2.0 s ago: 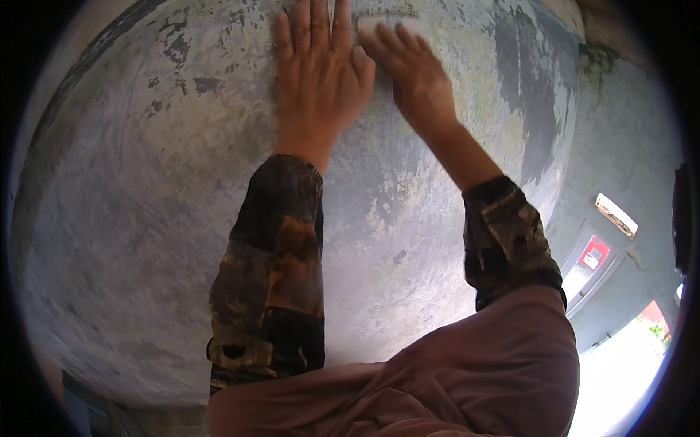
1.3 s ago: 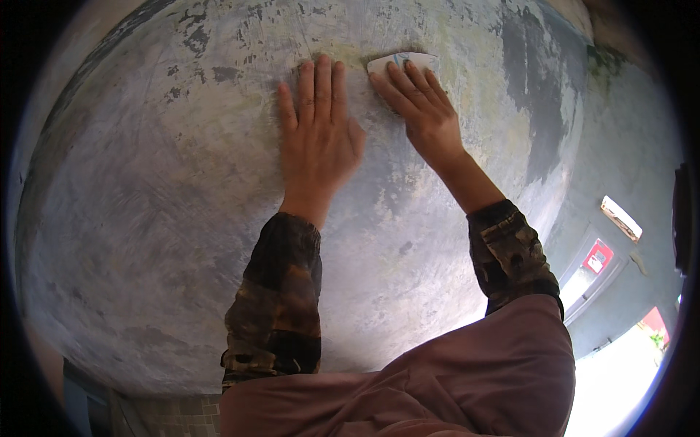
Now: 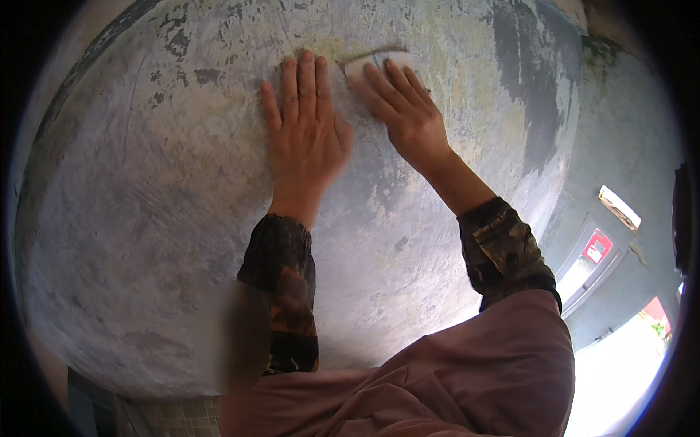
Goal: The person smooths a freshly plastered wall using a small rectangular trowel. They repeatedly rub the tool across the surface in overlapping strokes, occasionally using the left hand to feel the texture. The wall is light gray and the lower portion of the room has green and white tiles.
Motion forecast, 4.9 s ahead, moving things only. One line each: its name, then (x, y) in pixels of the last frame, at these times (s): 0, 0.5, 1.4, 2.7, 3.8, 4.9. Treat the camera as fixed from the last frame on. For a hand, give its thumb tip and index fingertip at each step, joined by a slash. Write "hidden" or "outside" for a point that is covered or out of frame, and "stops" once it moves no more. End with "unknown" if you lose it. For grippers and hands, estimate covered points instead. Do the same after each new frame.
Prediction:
white rectangular sanding pad: (381, 71) (432, 59) (427, 123) (383, 94) (265, 6) outside
right hand: (394, 83)/(364, 58) (436, 90)/(416, 60) (432, 128)/(406, 110) (386, 116)/(353, 96) (269, 26)/outside outside

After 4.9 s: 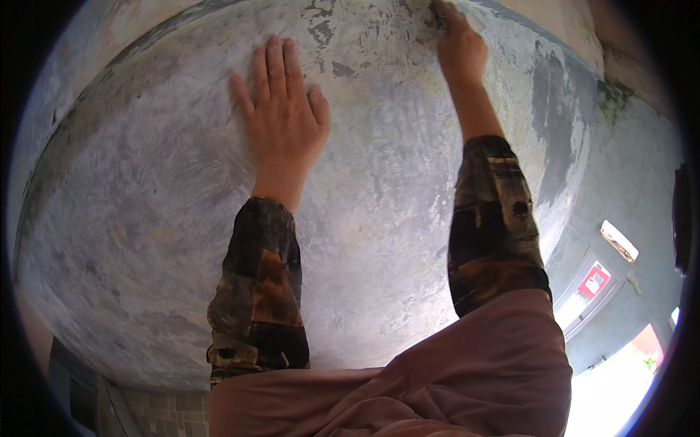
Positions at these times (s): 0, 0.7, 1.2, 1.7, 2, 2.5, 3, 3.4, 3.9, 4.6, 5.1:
white rectangular sanding pad: (446, 11) (362, 29) (399, 65) (406, 66) (403, 17) (416, 22) (438, 35) (459, 71) (439, 119) (411, 160) (388, 180)
left hand: (312, 87)/(293, 42) (305, 88)/(289, 43) (304, 88)/(291, 42) (311, 83)/(298, 38) (342, 67)/(339, 21) (342, 64)/(342, 19) (370, 67)/(376, 24) (422, 70)/(422, 27) (388, 124)/(386, 80) (366, 212)/(348, 175) (354, 230)/(338, 199)
right hand: (442, 21)/(433, 0) (371, 51)/(347, 24) (389, 84)/(373, 54) (397, 80)/(374, 54) (399, 44)/(381, 17) (410, 48)/(394, 21) (436, 51)/(418, 25) (457, 86)/(443, 58) (438, 130)/(421, 106) (407, 187)/(390, 167) (384, 212)/(367, 195)

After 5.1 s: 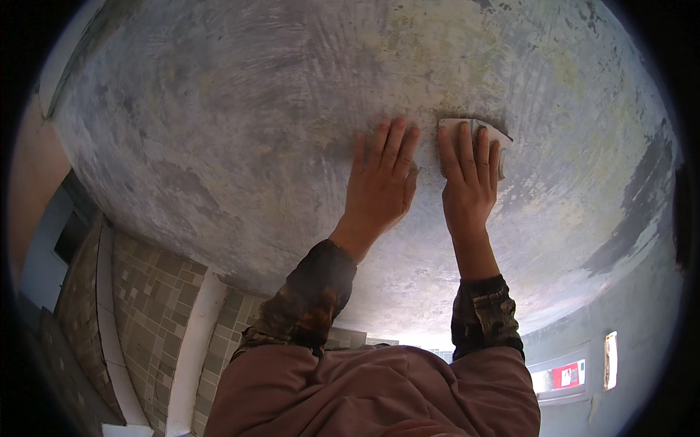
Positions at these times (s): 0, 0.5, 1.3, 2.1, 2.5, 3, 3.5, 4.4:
white rectangular sanding pad: (472, 141) (456, 156) (402, 140) (363, 162) (361, 159) (371, 146) (335, 129) (269, 143)
left hand: (412, 170)/(413, 128) (392, 189)/(389, 150) (327, 180)/(317, 123) (302, 180)/(299, 121) (301, 180)/(293, 122) (282, 177)/(286, 124) (290, 176)/(279, 121) (226, 184)/(204, 141)
right hand: (451, 170)/(444, 142) (441, 188)/(431, 164) (394, 166)/(373, 142) (356, 181)/(333, 161) (358, 172)/(330, 150) (354, 161)/(338, 140) (328, 151)/(307, 132) (266, 161)/(252, 139)

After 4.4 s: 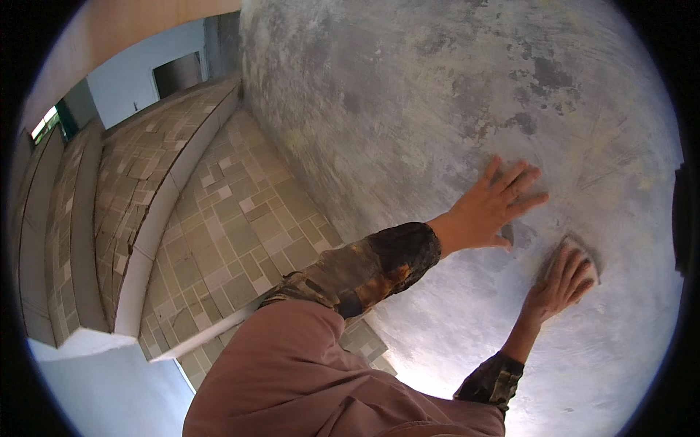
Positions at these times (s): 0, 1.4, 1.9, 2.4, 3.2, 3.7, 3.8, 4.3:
white rectangular sanding pad: (575, 261) (513, 229) (507, 228) (471, 188) (437, 154) (462, 141) (452, 135) (448, 129)
left hand: (510, 246)/(543, 197) (435, 152)/(459, 115) (441, 147)/(462, 120) (438, 142)/(458, 111) (419, 125)/(438, 99) (416, 117)/(431, 86) (415, 115)/(431, 86) (409, 110)/(429, 83)
right hand: (554, 263)/(567, 240) (500, 222)/(510, 207) (480, 216)/(486, 201) (461, 188)/(461, 159) (431, 156)/(436, 127) (433, 150)/(441, 123) (425, 147)/(433, 119) (425, 138)/(432, 111)

